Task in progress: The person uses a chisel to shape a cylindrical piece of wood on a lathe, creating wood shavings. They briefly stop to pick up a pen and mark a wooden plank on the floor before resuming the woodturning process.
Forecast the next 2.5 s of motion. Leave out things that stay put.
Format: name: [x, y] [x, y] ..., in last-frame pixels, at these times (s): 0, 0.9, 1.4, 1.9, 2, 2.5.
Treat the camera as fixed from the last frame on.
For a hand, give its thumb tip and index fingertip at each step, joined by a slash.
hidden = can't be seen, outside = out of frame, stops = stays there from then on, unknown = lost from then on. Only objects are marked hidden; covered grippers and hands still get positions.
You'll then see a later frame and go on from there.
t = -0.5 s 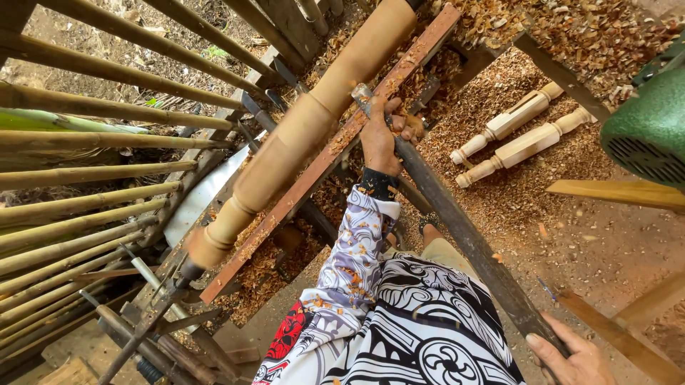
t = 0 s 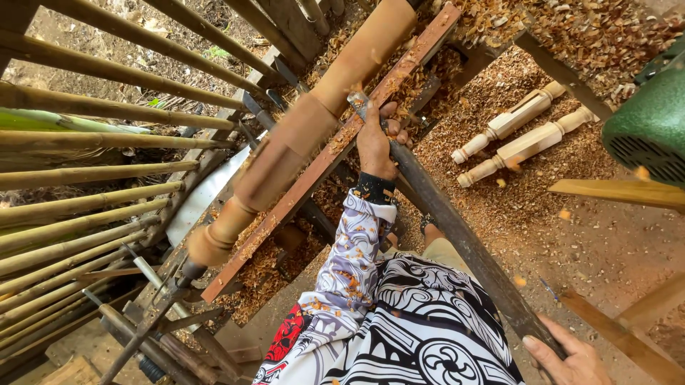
long-handled woodturning chisel: [457, 232] [452, 232] [459, 221] [475, 197] stops
left hand: [368, 104]/[395, 106] [360, 109]/[390, 111] [369, 97]/[396, 100] [387, 71]/[413, 78] stops
right hand: [527, 338]/[533, 316] [524, 343]/[529, 318] [535, 330]/[538, 306] [553, 312]/[553, 291] stops

